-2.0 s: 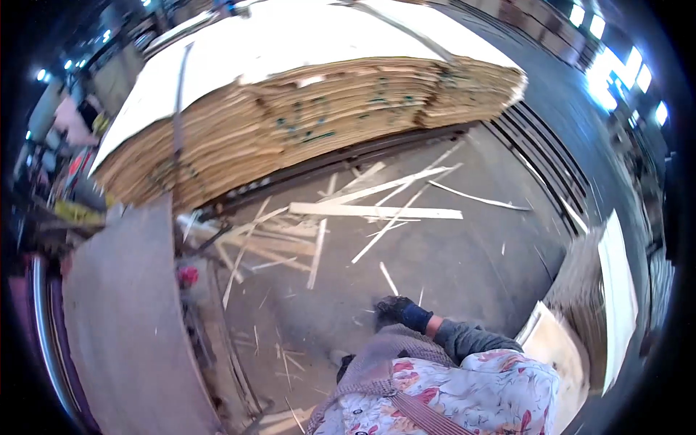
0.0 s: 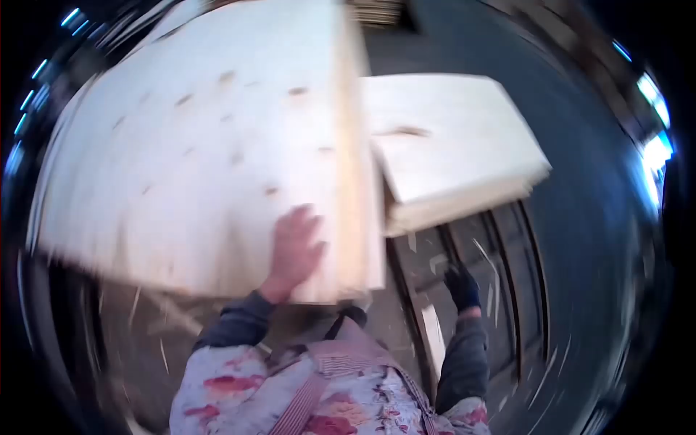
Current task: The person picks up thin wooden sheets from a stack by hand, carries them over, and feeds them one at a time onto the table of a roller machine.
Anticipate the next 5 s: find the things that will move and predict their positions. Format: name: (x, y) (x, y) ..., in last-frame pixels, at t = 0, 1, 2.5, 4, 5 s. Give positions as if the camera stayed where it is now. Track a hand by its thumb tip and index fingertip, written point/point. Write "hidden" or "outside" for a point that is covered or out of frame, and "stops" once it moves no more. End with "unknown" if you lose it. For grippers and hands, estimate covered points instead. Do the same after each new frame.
bunch of thin pale wooden sheets with a brown knot: (455, 136) (421, 120) (441, 145) (528, 191) (582, 236)
left hand: (321, 247)/(318, 221) (338, 204)/(315, 184) (335, 210)/(311, 192) (421, 241)/(409, 234) (524, 234)/(507, 230)
right hand: (449, 282)/(449, 274) (423, 191)/(422, 192) (468, 208)/(456, 211) (555, 327)/(550, 322) (576, 270)/(583, 262)

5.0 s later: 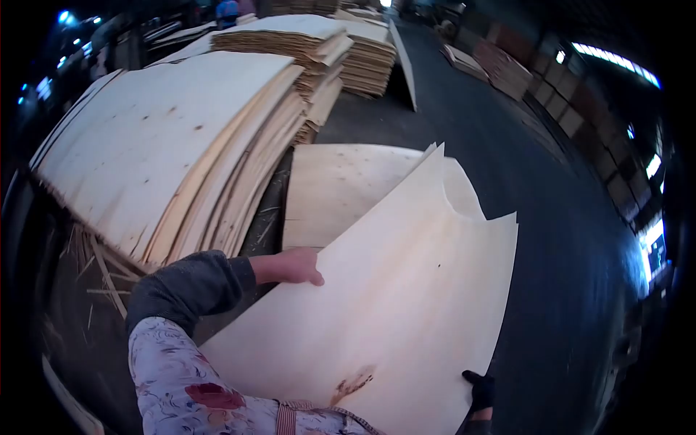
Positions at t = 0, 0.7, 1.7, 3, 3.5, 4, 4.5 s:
right hand: (467, 372)/(490, 363) (330, 360)/(331, 330) (31, 280)/(31, 283) unknown

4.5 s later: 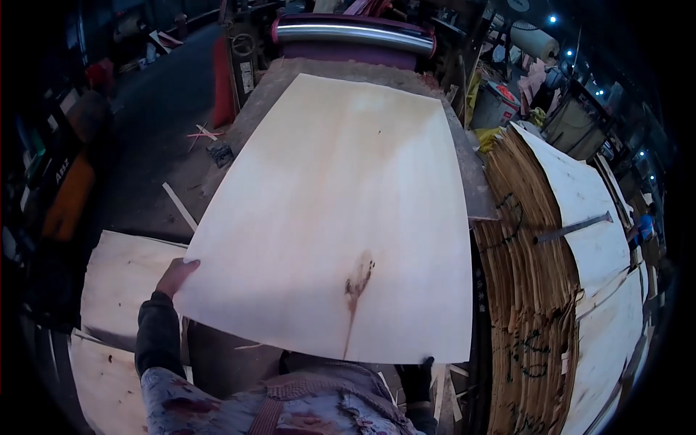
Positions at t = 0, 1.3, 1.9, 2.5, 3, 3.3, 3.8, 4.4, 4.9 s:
bunch of thin pale wooden sheets with a brown knot: (343, 198) (353, 111) (334, 108) (305, 91) (309, 96) stops
left hand: (198, 262)/(200, 266) (261, 187)/(263, 193) (258, 185)/(262, 189) (274, 100)/(284, 87) (318, 111)/(328, 88) (319, 93)/(315, 66) (327, 131)/(340, 103) (307, 126)/(322, 103) (255, 177)/(257, 169)
right hand: (421, 363)/(414, 350) (444, 226)/(443, 225) (392, 283)/(394, 278) (367, 206)/(366, 206) (358, 203)/(357, 202) (348, 201)/(346, 198) (369, 183)/(368, 178) (338, 205)/(335, 202) (356, 248)/(355, 238)

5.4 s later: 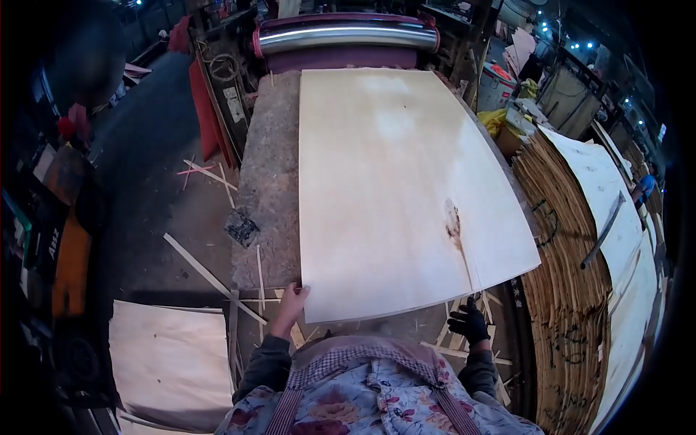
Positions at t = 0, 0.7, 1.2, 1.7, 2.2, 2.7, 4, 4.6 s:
bunch of thin pale wooden sheets with a brown knot: (397, 176) (398, 176) (395, 166) (392, 157) stops
left hand: (309, 287)/(302, 283) (313, 288)/(317, 285) (302, 292)/(303, 288) (304, 288)/(299, 291) (320, 247)/(302, 233) stops
right hand: (466, 301)/(456, 309) (471, 285)/(464, 281) (451, 298)/(452, 299) (476, 289)/(468, 294) (451, 262)/(461, 252) stops

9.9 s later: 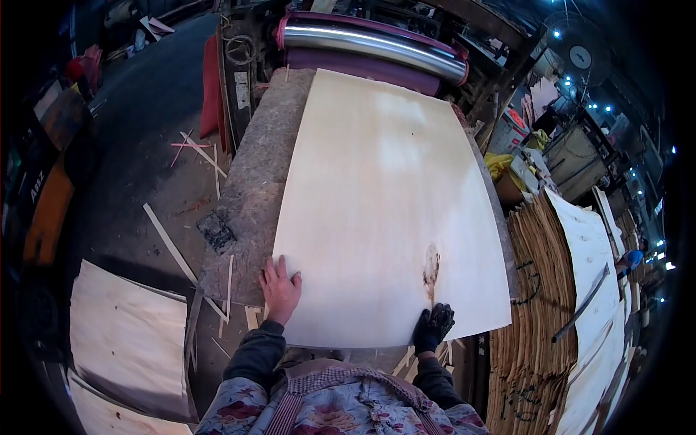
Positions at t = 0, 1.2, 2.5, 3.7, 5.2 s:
left hand: (297, 276)/(280, 258) (297, 275)/(281, 258) (296, 276)/(279, 258) outside unknown

